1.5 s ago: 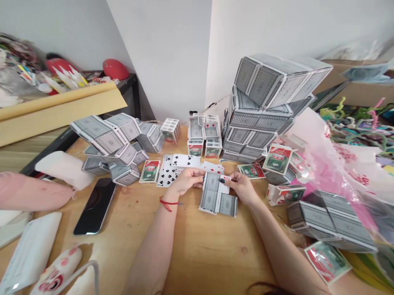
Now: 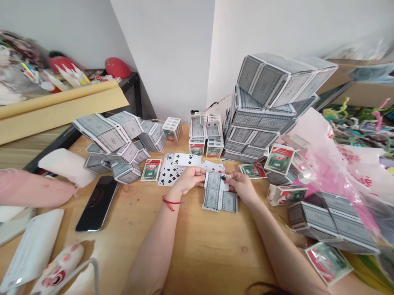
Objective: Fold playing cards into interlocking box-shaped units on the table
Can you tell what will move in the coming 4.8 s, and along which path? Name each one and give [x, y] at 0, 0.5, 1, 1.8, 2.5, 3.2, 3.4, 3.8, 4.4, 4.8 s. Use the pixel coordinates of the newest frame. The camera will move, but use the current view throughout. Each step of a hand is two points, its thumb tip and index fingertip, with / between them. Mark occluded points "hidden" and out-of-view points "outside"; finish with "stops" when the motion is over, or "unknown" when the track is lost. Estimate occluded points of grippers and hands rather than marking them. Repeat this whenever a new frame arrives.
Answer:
left hand: [210, 179]/[212, 176] [210, 179]/[213, 176] [209, 176]/[213, 176] [215, 179]/[214, 180] [214, 180]/[212, 181] [214, 179]/[211, 179] [214, 179]/[210, 179] [212, 178]/[208, 180] [214, 179]/[208, 184] [218, 186]/[216, 180]
right hand: [224, 178]/[229, 180] [224, 178]/[231, 181] [224, 177]/[230, 180] [227, 183]/[223, 183] [224, 180]/[224, 189] [220, 193]/[220, 194] [217, 192]/[217, 194] [215, 191]/[217, 192] [216, 180]/[222, 192] [219, 178]/[221, 193]

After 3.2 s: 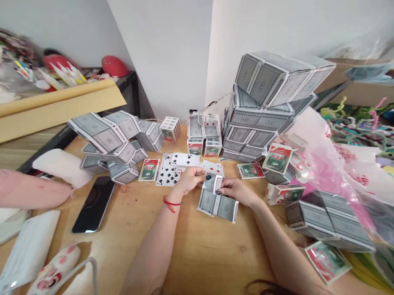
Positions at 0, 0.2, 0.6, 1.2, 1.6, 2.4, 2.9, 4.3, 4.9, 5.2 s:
interlocked grey-backed folded cards: [216, 199] [214, 199] [212, 198] [215, 199] [213, 197] [214, 195] [213, 194] [194, 165] [196, 167] [198, 168]
ace of diamonds card: [213, 167] [213, 167] [213, 167] [213, 167] [213, 167] [213, 167] [213, 167] [222, 177] stops
right hand: [218, 193]/[219, 194] [215, 192]/[215, 194] [213, 190]/[216, 192] [214, 180]/[221, 191] [217, 178]/[220, 193] [216, 180]/[220, 187] [221, 176]/[222, 185] [226, 173]/[223, 178] [228, 171]/[224, 175] [225, 173]/[221, 177]

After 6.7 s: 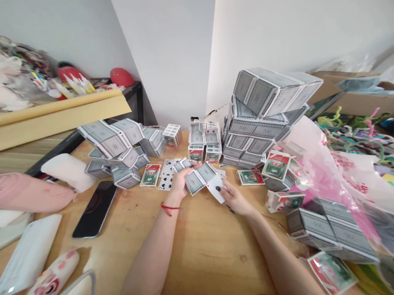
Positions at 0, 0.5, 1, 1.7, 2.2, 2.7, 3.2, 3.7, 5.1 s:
interlocked grey-backed folded cards: [196, 176] [198, 178] [199, 176] [199, 177] [200, 179] [202, 181] [199, 175] [201, 178] [206, 181]
left hand: [193, 168]/[196, 164] [195, 170]/[198, 166] [195, 168]/[197, 165] [196, 169]/[197, 167] [198, 171]/[199, 168] [201, 172]/[202, 171] [195, 168]/[196, 165] [199, 170]/[200, 168] [203, 174]/[205, 172]
right hand: [218, 189]/[216, 191] [219, 190]/[217, 193] [219, 186]/[218, 188] [218, 187]/[217, 190] [219, 186]/[217, 190] [219, 186]/[219, 190] [220, 185]/[221, 193] [221, 183]/[222, 195] [222, 184]/[224, 197]

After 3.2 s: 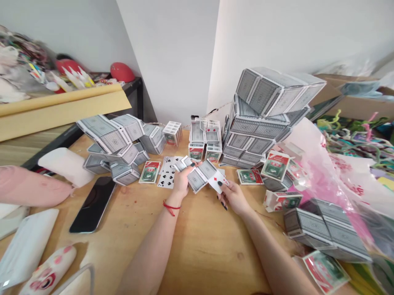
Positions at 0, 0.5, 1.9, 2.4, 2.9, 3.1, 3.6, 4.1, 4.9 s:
interlocked grey-backed folded cards: [198, 174] [201, 176] [206, 180] [206, 180] [207, 181] [207, 181] [208, 182] [210, 181] [205, 204]
left hand: [194, 166]/[195, 164] [198, 169]/[199, 167] [203, 173]/[204, 171] [204, 173]/[206, 170] [205, 174]/[206, 170] [205, 174]/[206, 171] [206, 175]/[207, 172] [205, 175]/[208, 170] [210, 185]/[217, 177]
right hand: [219, 183]/[220, 192] [220, 182]/[221, 194] [221, 183]/[222, 196] [222, 183]/[223, 196] [221, 184]/[223, 196] [221, 184]/[223, 197] [222, 184]/[224, 195] [225, 182]/[227, 187] [222, 187]/[224, 191]

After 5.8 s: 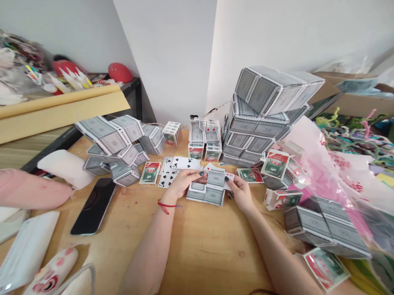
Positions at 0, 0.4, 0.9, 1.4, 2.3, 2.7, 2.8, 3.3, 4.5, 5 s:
ace of diamonds card: [227, 181] [227, 181] [226, 181] [225, 182] [226, 181] [226, 181] [227, 182] [220, 174] [214, 175] [216, 176]
left hand: [203, 174]/[207, 174] [204, 175]/[208, 175] [207, 179]/[208, 177] [211, 180]/[208, 180] [213, 180]/[210, 183] [213, 180]/[211, 183] [213, 181]/[211, 183] [208, 177]/[202, 181] [209, 176]/[203, 184] [213, 177]/[203, 185]
right hand: [226, 178]/[224, 183] [226, 179]/[224, 183] [224, 179]/[224, 186] [223, 179]/[225, 188] [225, 178]/[228, 189] [225, 178]/[228, 189] [226, 179]/[228, 189] [224, 179]/[222, 176] [214, 188]/[215, 171] [221, 180]/[218, 179]

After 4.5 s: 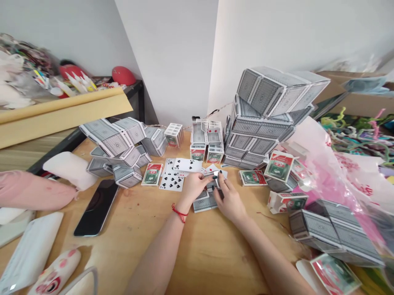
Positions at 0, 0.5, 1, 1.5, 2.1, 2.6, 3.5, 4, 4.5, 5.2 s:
interlocked grey-backed folded cards: [207, 196] [212, 195] [210, 201] [209, 206] [209, 205] [209, 195] [200, 176] [200, 176] [202, 186] [204, 159]
diamonds number card: [214, 170] [214, 170] [214, 170] [214, 170] [214, 170] [214, 170] [222, 176] [225, 176] [228, 171] [223, 183]
left hand: [211, 178]/[205, 186] [215, 179]/[205, 187] [217, 183]/[209, 177] [219, 183]/[216, 186] [217, 180]/[215, 186] [207, 171]/[205, 177] [188, 162]/[187, 165] [188, 162]/[187, 163] [195, 166]/[196, 160] [192, 164]/[190, 159]
right hand: [216, 191]/[218, 172] [224, 182]/[221, 182] [218, 187]/[220, 188] [217, 190]/[217, 190] [216, 187]/[218, 191] [228, 182]/[226, 178] [226, 183]/[224, 176] [232, 181]/[228, 180] [236, 177]/[234, 176] [231, 188]/[233, 189]

